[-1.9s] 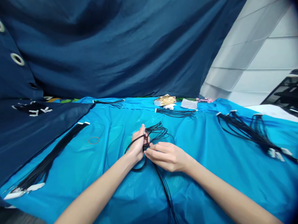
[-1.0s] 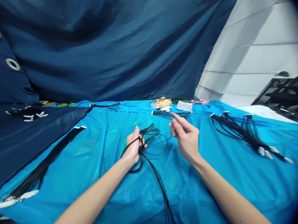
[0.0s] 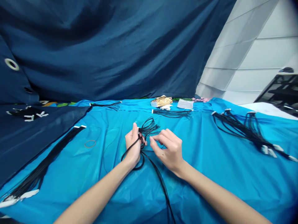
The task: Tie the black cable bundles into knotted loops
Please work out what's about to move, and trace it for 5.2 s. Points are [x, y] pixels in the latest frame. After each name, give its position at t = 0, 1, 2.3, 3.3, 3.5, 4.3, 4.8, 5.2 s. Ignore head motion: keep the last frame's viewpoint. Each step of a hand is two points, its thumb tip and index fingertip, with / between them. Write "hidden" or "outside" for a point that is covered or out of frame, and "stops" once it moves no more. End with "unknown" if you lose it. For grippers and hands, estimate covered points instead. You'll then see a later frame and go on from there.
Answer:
left hand: [136, 123]/[140, 137] [137, 123]/[141, 137] [146, 125]/[145, 139] [145, 125]/[144, 140] [144, 125]/[144, 140] [145, 126]/[144, 142] [137, 122]/[140, 133] [140, 122]/[141, 135]
right hand: [152, 138]/[152, 144] [150, 139]/[151, 144] [149, 140]/[148, 139] [148, 139]/[148, 139] [149, 139]/[148, 139] [148, 141]/[146, 140] [150, 152]/[144, 149] [151, 152]/[145, 149]

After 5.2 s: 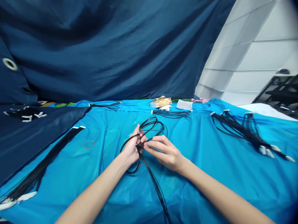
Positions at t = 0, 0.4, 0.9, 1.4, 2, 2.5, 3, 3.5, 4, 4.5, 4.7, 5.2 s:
black cable bundle with white connector: [140, 146] [139, 147] [139, 147] [141, 148] [141, 148] [140, 148] [143, 149] stops
left hand: [140, 122]/[141, 136] [139, 124]/[141, 136] [140, 123]/[141, 136] [144, 126]/[143, 139] [144, 127]/[144, 137] [140, 126]/[141, 136] [141, 125]/[142, 139] [142, 126]/[145, 139] [144, 126]/[145, 138] [141, 125]/[145, 139] [142, 126]/[146, 140] [145, 126]/[147, 140]
right hand: [151, 153]/[145, 149] [155, 141]/[151, 140] [148, 150]/[145, 150] [145, 153]/[145, 155] [147, 151]/[143, 150] [183, 116]/[181, 107] [149, 142]/[149, 143] [150, 140]/[149, 141] [151, 140]/[150, 141] [151, 139]/[150, 141] [150, 139]/[150, 142] [151, 140]/[148, 138]

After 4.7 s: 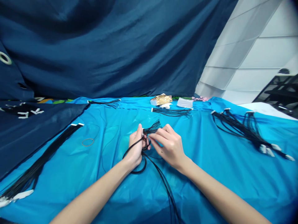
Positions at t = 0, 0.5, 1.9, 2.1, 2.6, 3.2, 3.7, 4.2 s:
black cable bundle with white connector: [144, 147] [145, 148] [140, 146] [141, 146] [141, 146] [142, 146] [144, 147] [138, 142]
left hand: [142, 123]/[146, 138] [145, 124]/[147, 138] [135, 121]/[141, 134] [134, 121]/[140, 133] [136, 122]/[140, 134] [136, 122]/[141, 135] [140, 122]/[144, 138] [134, 118]/[138, 131]
right hand: [150, 137]/[150, 140] [151, 138]/[148, 136] [171, 120]/[168, 112] [154, 136]/[152, 137] [153, 136]/[153, 139] [152, 137]/[152, 141] [150, 140]/[149, 140] [151, 148]/[155, 141]

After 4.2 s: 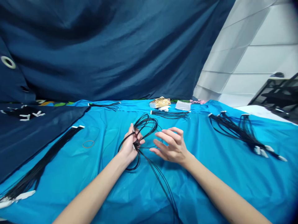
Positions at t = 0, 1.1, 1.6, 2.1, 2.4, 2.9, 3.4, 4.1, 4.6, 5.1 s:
black cable bundle with white connector: [137, 144] [140, 147] [140, 147] [140, 148] [141, 147] [142, 147] [142, 148] [143, 148] [140, 147] [140, 147]
left hand: [133, 120]/[137, 132] [141, 124]/[143, 137] [142, 125]/[143, 137] [142, 125]/[143, 136] [141, 124]/[142, 136] [137, 123]/[143, 138] [139, 124]/[143, 138] [146, 126]/[145, 140] [140, 124]/[143, 137] unknown
right hand: [150, 149]/[153, 143] [145, 153]/[144, 157] [144, 153]/[140, 154] [154, 135]/[149, 136] [175, 121]/[173, 112] [152, 139]/[151, 139] [151, 139]/[150, 139] [152, 143]/[149, 141] [150, 145]/[145, 143] [146, 155]/[143, 156]

